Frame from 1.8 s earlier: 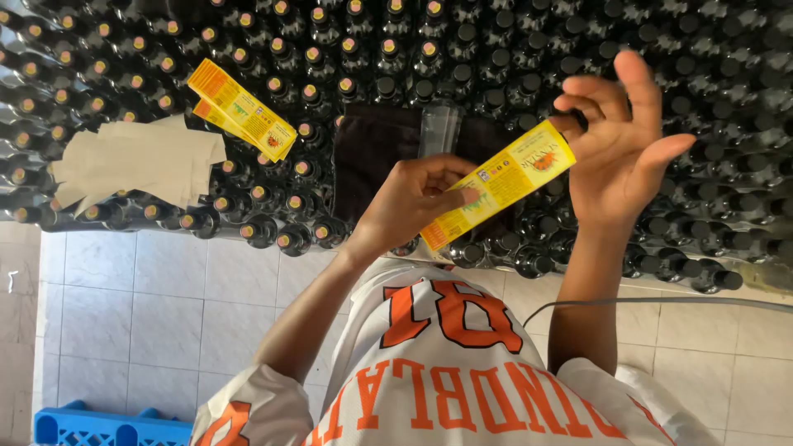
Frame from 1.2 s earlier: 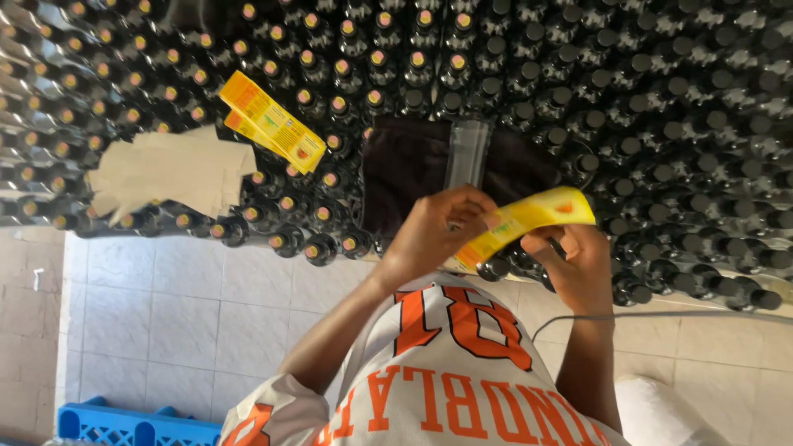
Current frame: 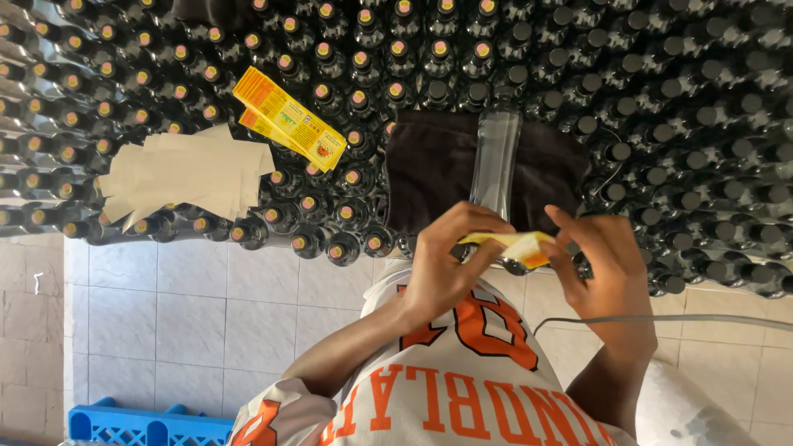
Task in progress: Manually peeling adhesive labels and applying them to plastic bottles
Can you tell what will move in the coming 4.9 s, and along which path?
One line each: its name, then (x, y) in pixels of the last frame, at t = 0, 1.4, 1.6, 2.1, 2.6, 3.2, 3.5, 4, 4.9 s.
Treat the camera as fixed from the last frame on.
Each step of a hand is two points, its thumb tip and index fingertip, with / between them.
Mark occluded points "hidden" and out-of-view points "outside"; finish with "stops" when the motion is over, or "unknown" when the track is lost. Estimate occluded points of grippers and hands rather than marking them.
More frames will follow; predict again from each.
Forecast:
yellow adhesive label: (511, 244) (515, 179) (511, 170) (510, 168) (507, 168) (507, 169) (506, 169) (505, 169) (510, 165)
left hand: (505, 239)/(509, 228) (491, 166)/(480, 154) (484, 156)/(474, 141) (482, 158)/(472, 140) (482, 157)/(472, 141) (480, 158)/(470, 140) (480, 159)/(470, 141) (479, 158)/(468, 141) (486, 151)/(475, 133)
right hand: (545, 245)/(551, 210) (531, 179)/(538, 176) (530, 172)/(533, 171) (533, 169)/(532, 168) (529, 169)/(529, 168) stops

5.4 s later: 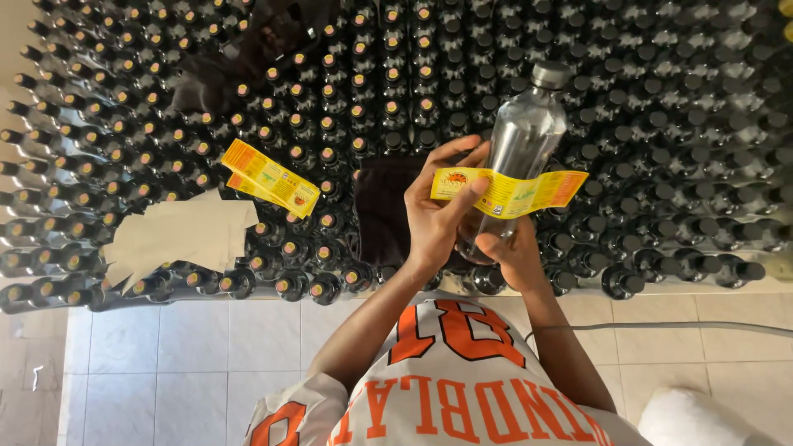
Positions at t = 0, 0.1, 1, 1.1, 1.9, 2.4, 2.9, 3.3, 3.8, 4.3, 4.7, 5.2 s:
yellow adhesive label: (508, 195) (510, 198) (483, 241) (466, 229) (428, 255) (456, 239) (496, 250) (482, 249) (457, 238) (462, 233) (467, 226) (479, 219)
clear plastic bottle with black cap: (515, 167) (517, 171) (472, 201) (452, 208) (414, 219) (441, 213) (482, 230) (475, 218) (441, 212) (448, 208) (457, 201) (466, 196)
left hand: (489, 184)/(477, 176) (491, 187)/(482, 168) (454, 206)/(462, 184) (440, 203)/(446, 198) (380, 208)/(415, 209) (439, 250)/(433, 192) (509, 256)/(475, 199) (499, 260)/(460, 199) (450, 238)/(431, 190) (437, 228)/(429, 186) (488, 246)/(453, 177) (470, 213)/(475, 177)
right hand: (480, 231)/(478, 191) (479, 236)/(480, 189) (462, 228)/(504, 198) (460, 227)/(499, 202) (401, 251)/(433, 224) (426, 282)/(444, 261) (490, 294)/(504, 247) (487, 281)/(517, 227) (445, 270)/(484, 222) (449, 265)/(490, 220) (465, 252)/(502, 212) (474, 242)/(516, 213)

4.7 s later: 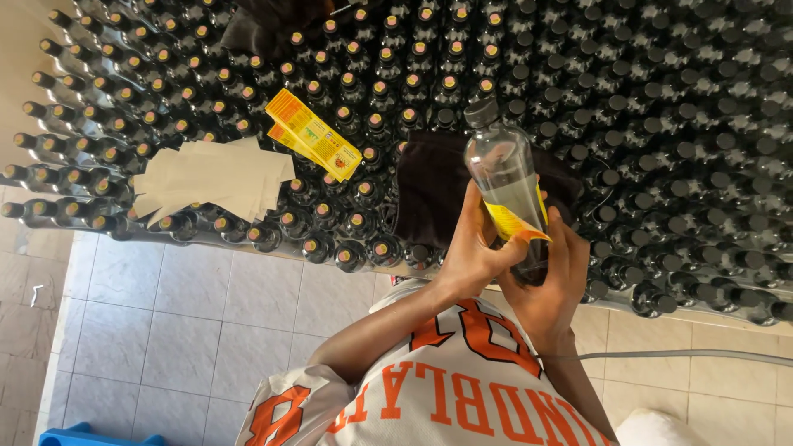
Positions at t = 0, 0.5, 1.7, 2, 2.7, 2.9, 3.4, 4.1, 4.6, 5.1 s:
yellow adhesive label: (513, 219) (531, 214) (543, 202) (555, 198) (629, 208) (656, 219) outside outside outside outside
clear plastic bottle with black cap: (509, 192) (524, 188) (534, 178) (545, 176) (631, 187) (668, 199) outside outside outside outside
left hand: (534, 243)/(508, 166) (529, 206)/(533, 170) (549, 200)/(546, 170) (581, 221)/(557, 167) (650, 277)/(628, 207) (655, 271)/(639, 205) (735, 330)/outside (577, 215)/(573, 181) (556, 216)/(551, 183) (550, 210)/(551, 180)
right hand: (504, 245)/(555, 211) (516, 237)/(570, 214) (541, 225)/(576, 212) (558, 224)/(589, 214) (653, 247)/(703, 222) (609, 272)/(701, 236) outside outside outside outside

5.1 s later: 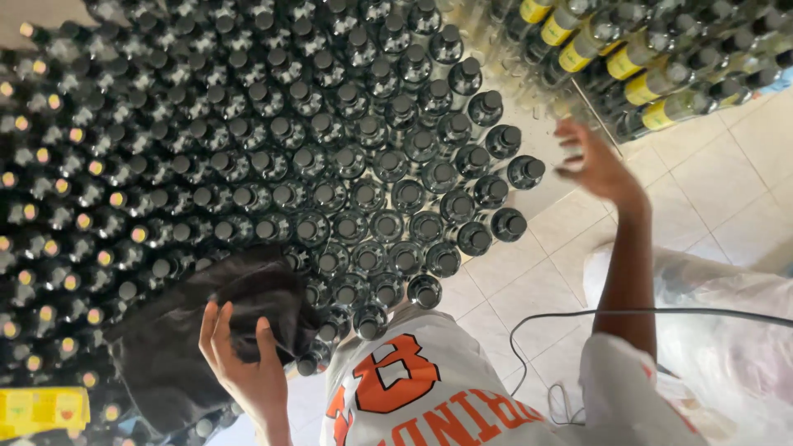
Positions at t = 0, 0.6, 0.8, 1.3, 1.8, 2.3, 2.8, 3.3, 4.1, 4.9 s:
clear plastic bottle with black cap: hidden (576, 184) (547, 237) (209, 368) (218, 344) (207, 353) (207, 353) (187, 370) (201, 360) (179, 377)
black cloth: (204, 337) (204, 337) (204, 337) (204, 337) (192, 360) (200, 357) (224, 340) (187, 364) (183, 376) (184, 376)
left hand: (258, 321)/(228, 306) (168, 368)/(110, 371) (151, 369)/(91, 372) (142, 388)/(113, 385) (128, 387)/(128, 388) (104, 397)/(113, 390) (136, 374)/(163, 345) (152, 369)/(182, 347) (147, 371)/(158, 356) (178, 366)/(148, 348)
right hand: (554, 173)/(556, 127) (557, 187)/(572, 180) (497, 188)/(508, 169) (165, 345)/(202, 299) (193, 319)/(220, 276) (245, 301)/(257, 281) (266, 284)/(269, 274) (185, 373)/(167, 360) (247, 364)/(257, 348) (247, 284)/(256, 273)

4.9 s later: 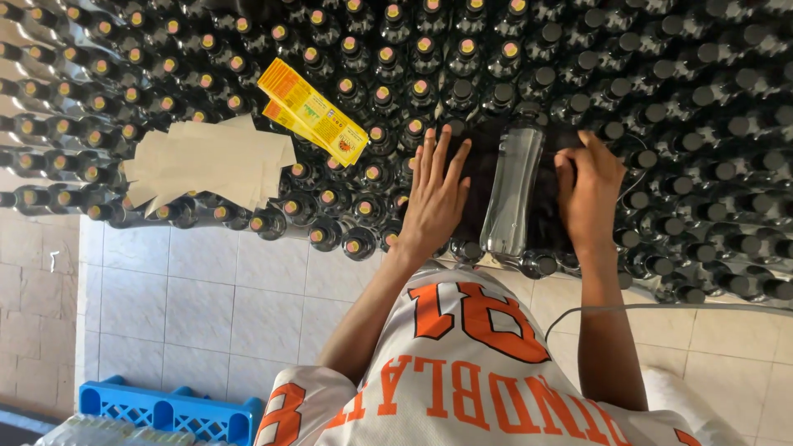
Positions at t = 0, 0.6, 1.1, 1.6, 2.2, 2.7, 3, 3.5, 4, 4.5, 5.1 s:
yellow adhesive label: (313, 111) (313, 111) (315, 109) (341, 114) (498, 149) (604, 220) (586, 225) (569, 229) (603, 229) (565, 232) (621, 197)
white label backing paper: hidden hidden hidden hidden (500, 150) (607, 222) (588, 226) (570, 229) (603, 229) (564, 233) (569, 227)
left hand: (469, 174)/(469, 141) (348, 166)/(339, 129) (356, 162)/(353, 143) (335, 156)/(334, 139) (440, 173)/(438, 158) (542, 214)/(540, 197) (558, 220)/(556, 204) (566, 220)/(571, 201) (583, 238)/(597, 228) (555, 210)/(534, 166) (584, 269)/(586, 202)
right hand: (556, 156)/(564, 154) (572, 182)/(600, 178) (569, 165)/(564, 152) (573, 160)/(563, 131) (693, 148)/(683, 135) (544, 218)/(562, 191) (568, 218)/(576, 199) (580, 219)/(599, 201) (612, 215)/(612, 220) (621, 236)/(619, 212) (573, 230)/(579, 222)

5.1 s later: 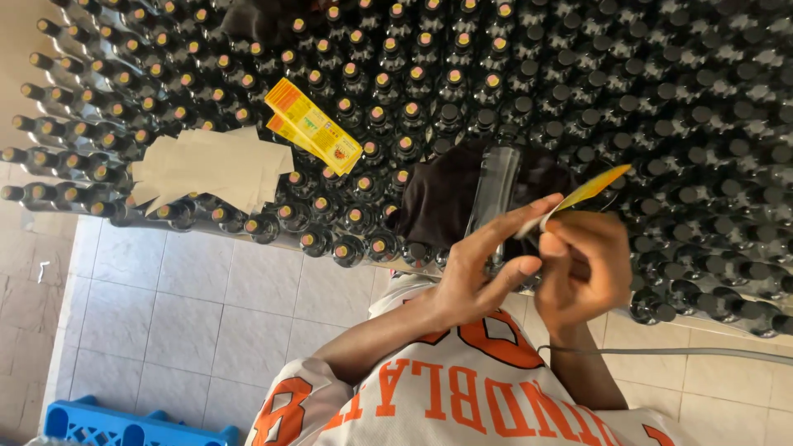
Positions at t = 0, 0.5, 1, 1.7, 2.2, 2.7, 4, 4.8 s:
yellow adhesive label: (579, 197) (477, 203) (384, 175) (523, 192) (576, 183) (580, 187) (481, 239) (510, 201)
white label backing paper: (535, 224) (447, 218) (346, 181) hidden hidden hidden hidden hidden
left hand: (547, 260)/(548, 200) (435, 213)/(451, 203) (307, 168)/(332, 175) (210, 244)/(205, 234) (369, 308)/(404, 290) (476, 269)/(477, 222) (442, 231)/(443, 214) (482, 194)/(477, 179)
right hand: (540, 228)/(546, 223) (454, 218)/(451, 209) (425, 193)/(427, 191) (565, 201)/(565, 209) (627, 202)/(617, 200) (614, 201)/(605, 180) (502, 243)/(506, 244) (524, 199)/(532, 198)

